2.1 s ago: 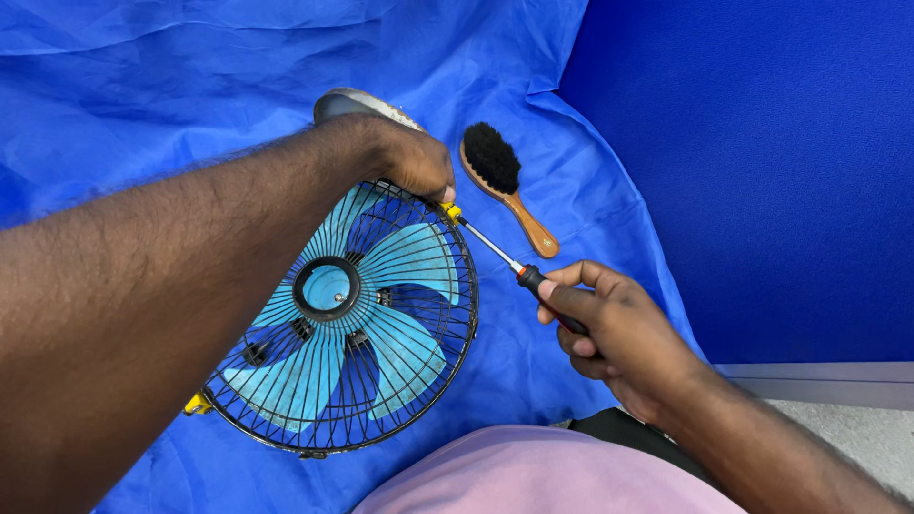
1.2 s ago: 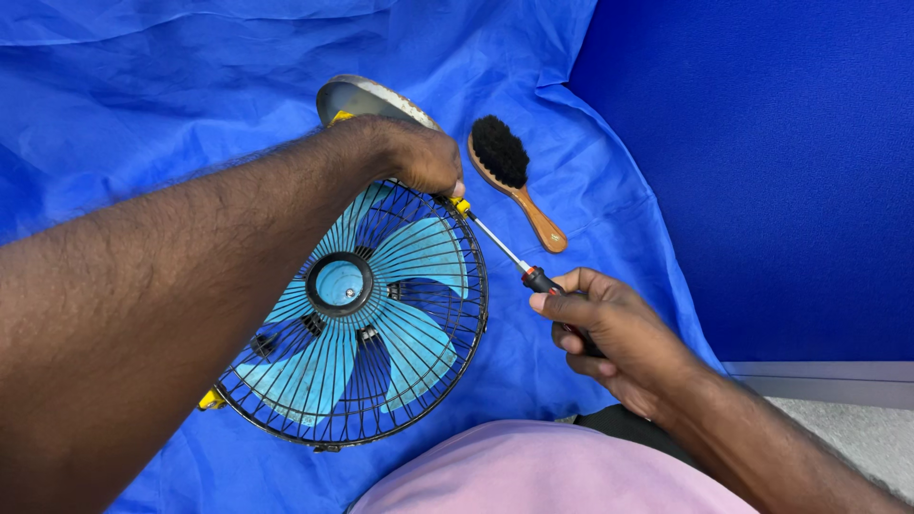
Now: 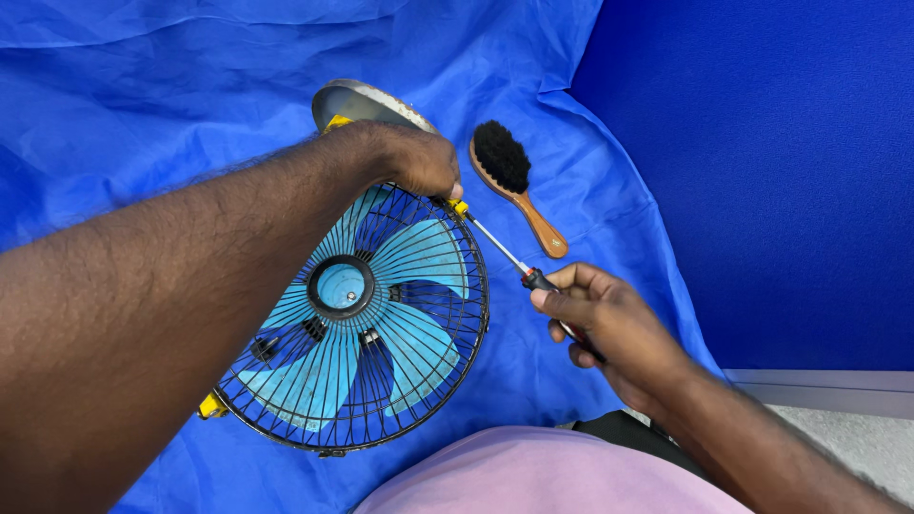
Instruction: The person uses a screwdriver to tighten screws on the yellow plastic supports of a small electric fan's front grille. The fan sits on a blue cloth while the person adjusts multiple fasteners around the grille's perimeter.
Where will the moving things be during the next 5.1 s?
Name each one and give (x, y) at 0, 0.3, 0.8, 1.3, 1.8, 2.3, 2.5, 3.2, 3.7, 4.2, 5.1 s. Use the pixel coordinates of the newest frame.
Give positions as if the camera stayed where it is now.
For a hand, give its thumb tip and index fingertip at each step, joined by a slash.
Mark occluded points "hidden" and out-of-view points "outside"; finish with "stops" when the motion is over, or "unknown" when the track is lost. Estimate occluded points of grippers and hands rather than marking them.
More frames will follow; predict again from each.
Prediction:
small fan with blue blades and yellow supports: (344, 297) (343, 296) (339, 292) (337, 290) (337, 284) (342, 281) (345, 281) (348, 284) (344, 281) (354, 275) (350, 269)
screwdriver with black and red handle: (533, 277) (532, 283) (531, 279) (532, 276) (548, 256) (499, 214) (497, 213) (496, 209) (514, 220) (588, 250) (522, 256)
small metal screw: (468, 216) (469, 217) (467, 217) (465, 217) hidden hidden hidden hidden (472, 235) (532, 272) hidden
left hand: (460, 196)/(441, 200) (463, 198)/(445, 199) (461, 199)/(444, 193) (456, 197)/(449, 190) (451, 196)/(440, 186) (441, 201)/(428, 198) (442, 199)/(433, 194) (460, 222)/(443, 208) (453, 218)/(436, 199) (454, 186)/(455, 183) (509, 318)/(516, 314)
right hand: (541, 296)/(543, 303) (551, 280)/(529, 309) (529, 310)/(542, 299) (531, 309)/(541, 288) (531, 270)/(535, 280) (463, 213)/(476, 226) (461, 211)/(473, 223) (466, 222)/(474, 224) (484, 236)/(480, 228) (565, 265)/(556, 257) (530, 275)/(529, 265)

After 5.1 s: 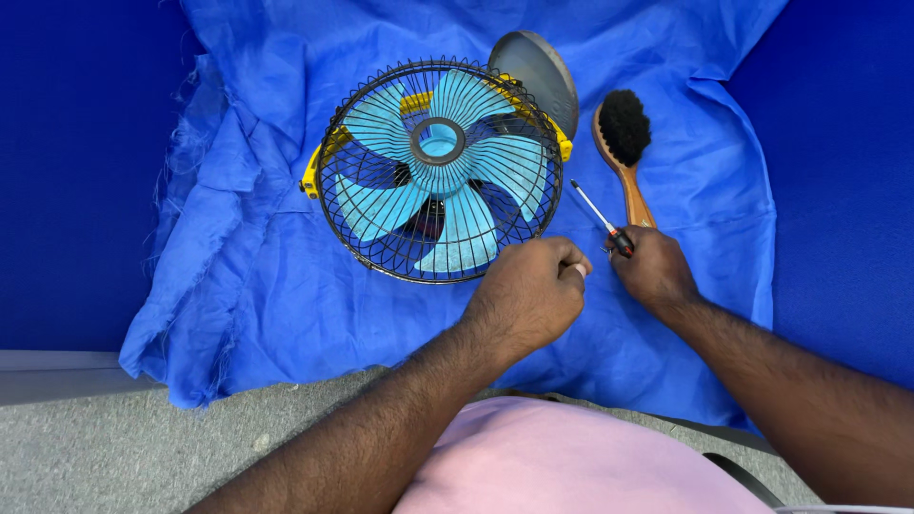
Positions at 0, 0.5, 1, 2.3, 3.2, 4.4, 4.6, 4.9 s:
screwdriver with black and red handle: (613, 231) (649, 198) (681, 180) (669, 247) (664, 253) (650, 246) stops
small dark screw: hidden (616, 196) (645, 164) (628, 135) (624, 155) (615, 167) stops
left hand: (574, 272)/(582, 273) (613, 208)/(596, 188) (629, 167)/(641, 170) (619, 119)/(617, 131) (625, 169)/(613, 182) (629, 93)/(652, 84) (591, 121)/(605, 136) (587, 146)/(594, 150)
right hand: (612, 254)/(616, 243) (627, 193)/(628, 201) (664, 165)/(640, 188) (659, 265)/(641, 269) (654, 267)/(636, 286) (643, 261)/(625, 280) stops

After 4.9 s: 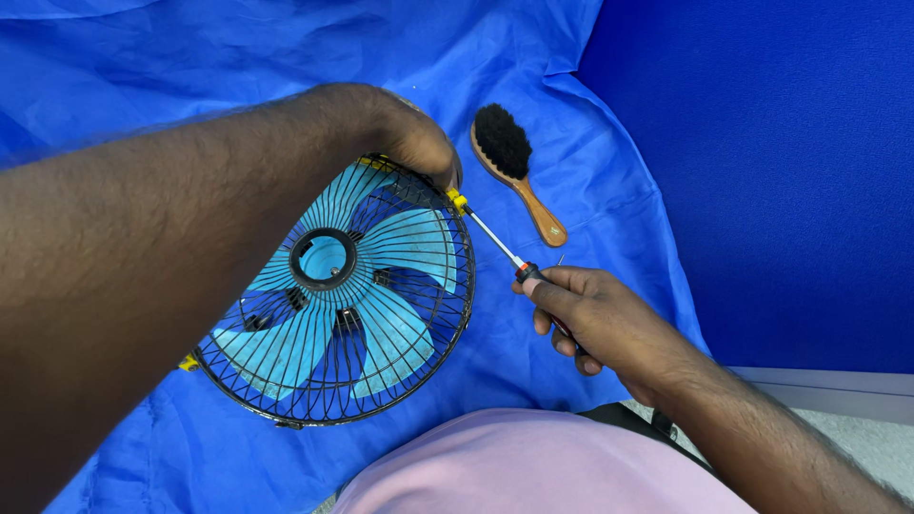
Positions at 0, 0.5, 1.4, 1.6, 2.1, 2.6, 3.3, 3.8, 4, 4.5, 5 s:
screwdriver with black and red handle: (526, 270) (527, 271) (525, 259) (525, 256) (525, 257) (521, 250) (520, 252) (519, 250) (516, 242) (508, 239) (504, 240)
small dark screw: (466, 208) (467, 209) (462, 201) (462, 198) (462, 197) (458, 194) (454, 193) (451, 191) (450, 191) (443, 190) (440, 188)
left hand: (442, 195)/(453, 193) (457, 190)/(462, 186) (457, 188)/(449, 184) (455, 187)/(449, 179) (457, 184)/(444, 175) (452, 182)/(443, 175) (445, 178)/(444, 177) (439, 181)/(444, 179) (440, 182)/(442, 179) (431, 179)/(436, 180) (431, 173)/(436, 180)
right hand: (521, 285)/(521, 308) (525, 286)/(522, 307) (538, 269)/(532, 292) (526, 279)/(540, 282) (526, 284)/(540, 284) (520, 276)/(531, 266) (536, 251)/(525, 271) (532, 245)/(526, 263) (522, 251)/(521, 256) (509, 259)/(516, 252) (505, 265)/(516, 248)

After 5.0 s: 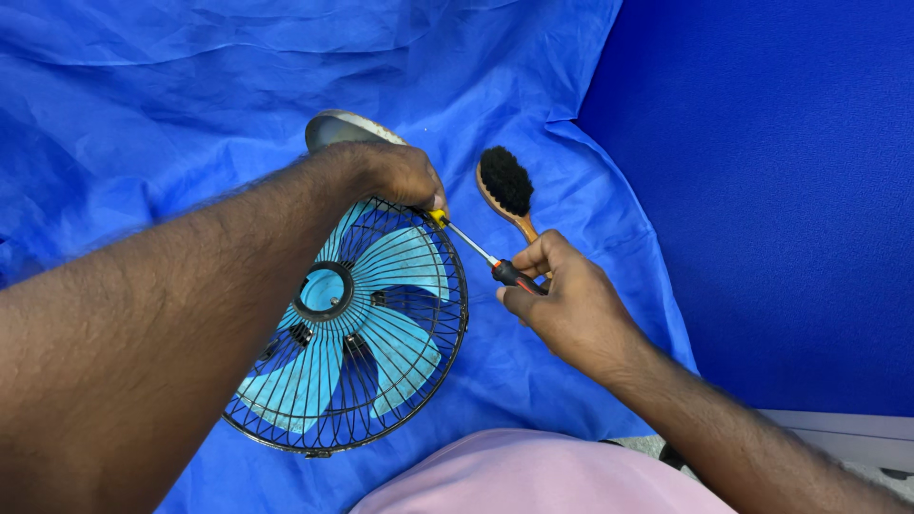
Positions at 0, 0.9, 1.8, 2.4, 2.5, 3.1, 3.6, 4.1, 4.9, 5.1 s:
screwdriver with black and red handle: (504, 271) (504, 268) (505, 272) (496, 281) (504, 277) (497, 278) (499, 275) (501, 272) (534, 289) (535, 293)
small dark screw: (444, 220) (445, 221) (447, 222) (442, 221) (441, 221) (434, 219) (436, 219) (439, 220) (488, 232) (493, 233)
left hand: (437, 205)/(442, 212) (439, 206)/(441, 216) (441, 207)/(440, 213) (440, 208)/(441, 215) (439, 207)/(438, 214) (433, 207)/(429, 211) (434, 209)/(433, 213) (434, 210)/(438, 212) (425, 198)/(428, 203) (432, 195)/(433, 193)
right hand: (504, 295)/(516, 279) (506, 289)/(512, 274) (506, 288)/(511, 278) (508, 270)/(493, 285) (511, 258)/(493, 277) (507, 265)/(494, 275) (496, 265)/(494, 277) (508, 257)/(499, 269) (534, 284)/(528, 294) (535, 289)/(527, 296)

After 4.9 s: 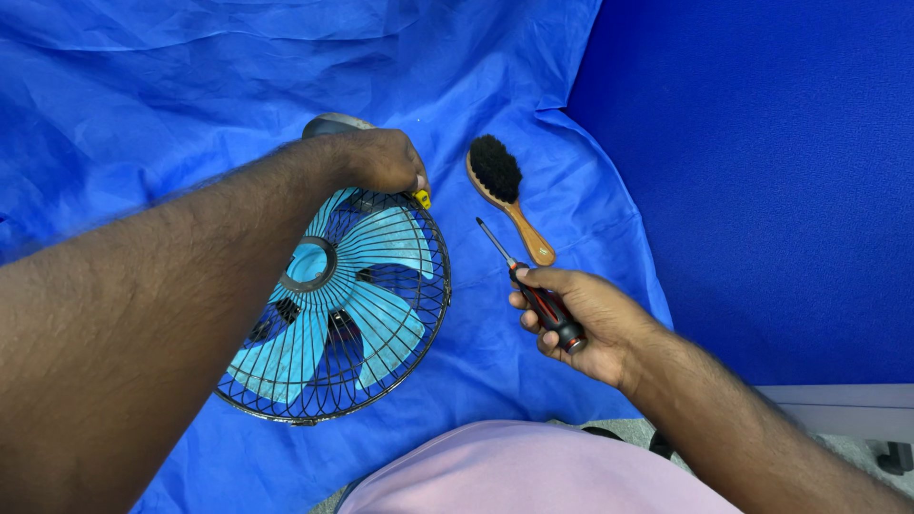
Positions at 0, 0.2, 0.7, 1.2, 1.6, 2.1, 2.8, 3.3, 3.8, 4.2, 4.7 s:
screwdriver with black and red handle: (524, 278) (525, 282) (532, 270) (528, 280) (521, 295) (522, 303) (545, 339) (536, 361) (579, 343) (623, 359) (794, 467)
left hand: (415, 184)/(419, 190) (423, 182)/(424, 179) (498, 201)/(501, 193) (524, 271)/(517, 278) (519, 289)/(514, 291) (529, 299)/(522, 299) (567, 352)/(548, 346) (545, 383)/(510, 353) (526, 378)/(468, 323) (550, 390)/(473, 318) (721, 502)/(626, 427)
right hand: (524, 273)/(518, 283) (524, 278)/(517, 285) (520, 273)/(516, 283) (519, 280)/(517, 303) (519, 309)/(514, 316) (522, 318)/(518, 326) (541, 369)/(541, 390) (524, 393)/(500, 378) (544, 370)/(548, 301) (592, 393)/(594, 319) (776, 513)/(755, 420)

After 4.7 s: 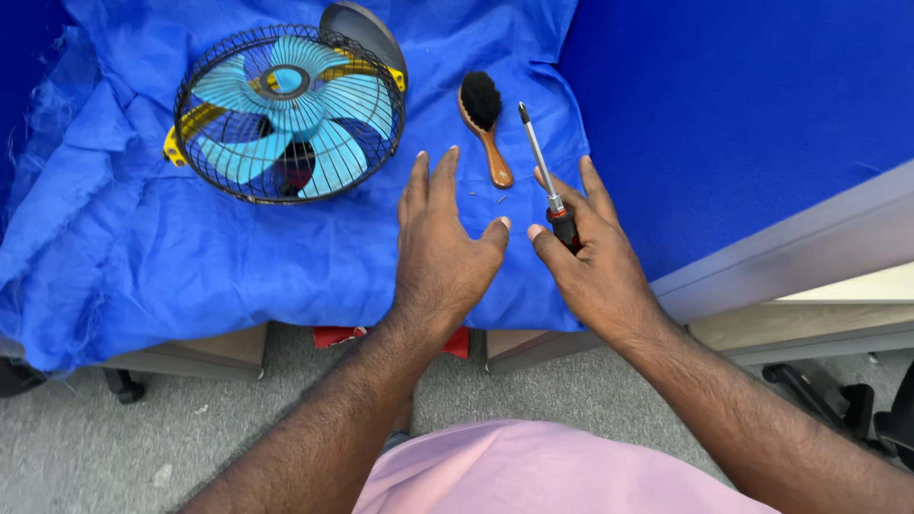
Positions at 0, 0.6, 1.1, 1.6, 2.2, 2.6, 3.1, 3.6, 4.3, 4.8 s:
screwdriver with black and red handle: (557, 208) (796, 450) outside outside outside outside outside (875, 260) (872, 227) (874, 227)
short brownish screw: hidden outside outside outside outside outside outside outside (888, 226) (889, 225)
left hand: (503, 228)/(447, 149) (721, 441)/(669, 373) outside outside outside outside outside/(868, 257) (860, 257)/(816, 239) (845, 246)/(807, 234) (828, 250)/(790, 237)
right hand: (534, 235)/(542, 175) (768, 477)/(768, 407) outside outside outside outside outside/(912, 281) (874, 273)/(873, 275) (863, 235)/(851, 239) (862, 235)/(854, 238)

